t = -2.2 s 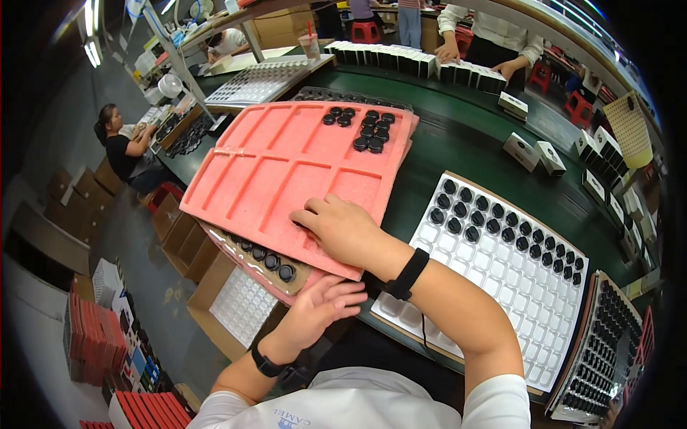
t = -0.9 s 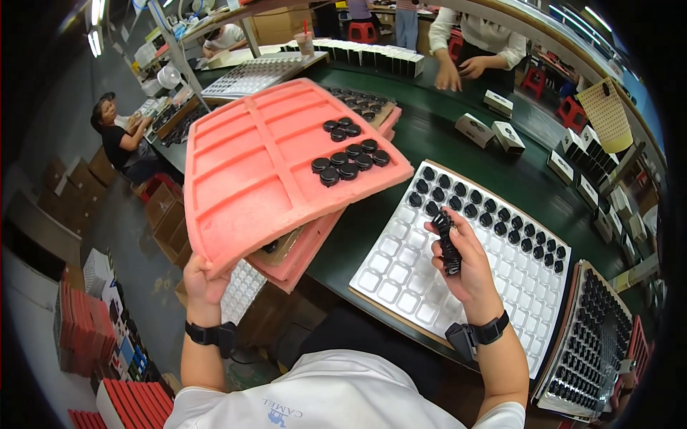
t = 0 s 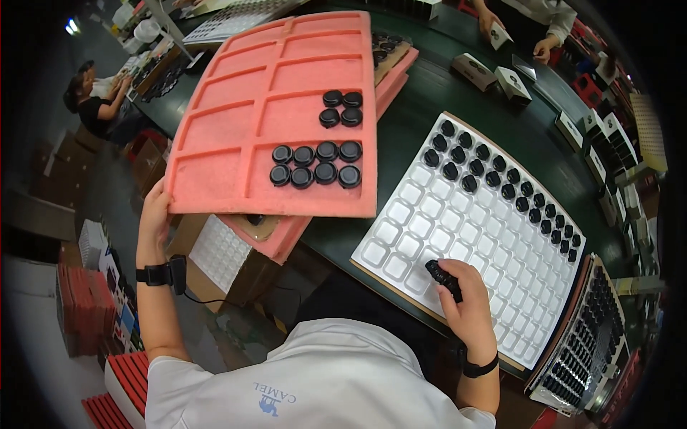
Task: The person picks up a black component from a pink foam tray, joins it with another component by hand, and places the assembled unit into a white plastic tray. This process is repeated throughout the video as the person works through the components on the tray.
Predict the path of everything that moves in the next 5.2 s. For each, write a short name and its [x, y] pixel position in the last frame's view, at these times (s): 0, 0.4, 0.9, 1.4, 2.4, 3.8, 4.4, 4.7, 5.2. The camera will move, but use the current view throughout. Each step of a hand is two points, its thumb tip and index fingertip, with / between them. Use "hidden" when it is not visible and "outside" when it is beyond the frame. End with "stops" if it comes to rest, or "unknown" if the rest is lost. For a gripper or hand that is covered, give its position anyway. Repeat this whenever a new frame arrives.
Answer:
round black housing: [280, 175] [280, 175] [285, 170] [429, 246] [456, 285] [451, 287] [455, 283] [475, 286] [504, 302]
black oval cover: hidden hidden hidden hidden [454, 300] [443, 294] [466, 295] [450, 290] [440, 290]
left hand: [172, 189]/[178, 175] [247, 190]/[244, 172] [278, 185]/[266, 175] [390, 267]/[404, 242] [440, 293]/[444, 284] [427, 306]/[442, 277] [434, 290]/[443, 278] [433, 303]/[444, 277] [428, 304]/[434, 275]
right hand: [445, 288]/[445, 267] [445, 290]/[445, 266] [458, 301]/[466, 273] [464, 304]/[476, 284] [453, 313]/[465, 295] [438, 303]/[451, 285] [483, 287]/[462, 278] [448, 296]/[457, 277] [447, 295]/[448, 281]

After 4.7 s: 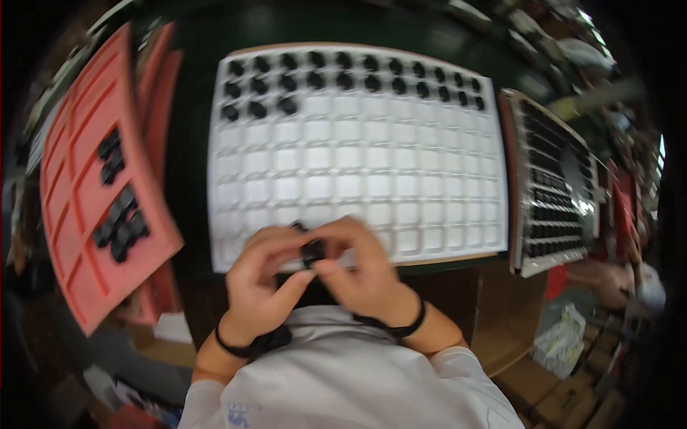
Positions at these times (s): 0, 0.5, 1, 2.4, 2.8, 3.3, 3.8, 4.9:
round black housing: [311, 254] [296, 265] [297, 272] [311, 258] [359, 125] [316, 103] [304, 109] [303, 109]
black oval cover: [317, 251] [304, 261] [304, 267] [314, 257] [359, 125] [316, 103] [304, 109] [303, 109]
left hand: [308, 276]/[300, 241] [297, 287]/[283, 249] [299, 290]/[281, 253] [293, 274]/[288, 235] [274, 260]/[268, 232] [265, 270]/[259, 244] [273, 277]/[267, 252] [319, 275]/[329, 252]
right hand: [317, 261]/[314, 232] [314, 261]/[307, 244] [310, 263]/[302, 250] [324, 271]/[325, 246] [371, 132]/[373, 119] [322, 107]/[331, 94] [322, 123]/[328, 105] [371, 256]/[360, 231]

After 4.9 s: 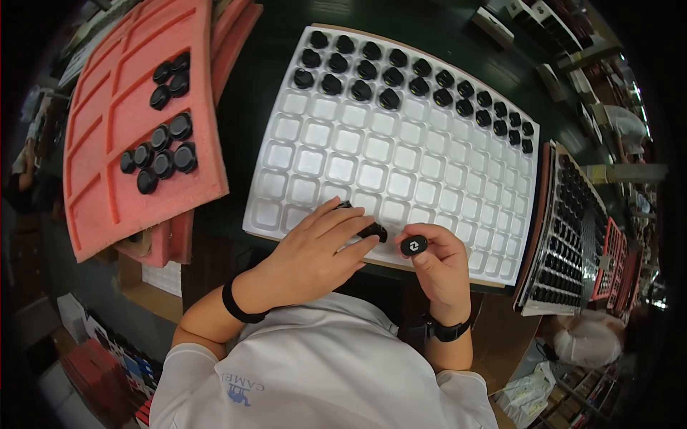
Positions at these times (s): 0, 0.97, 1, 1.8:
round black housing: [147, 181] [142, 183] [140, 182] [334, 246]
black oval cover: [413, 246] [394, 258] [393, 259] [351, 243]
left hand: [355, 261]/[375, 241] [148, 191]/[140, 179] [149, 193]/[142, 180] [326, 271]/[325, 222]
right hand: [413, 256]/[408, 231] [397, 267]/[394, 243] [396, 267]/[394, 244] [346, 259]/[354, 233]

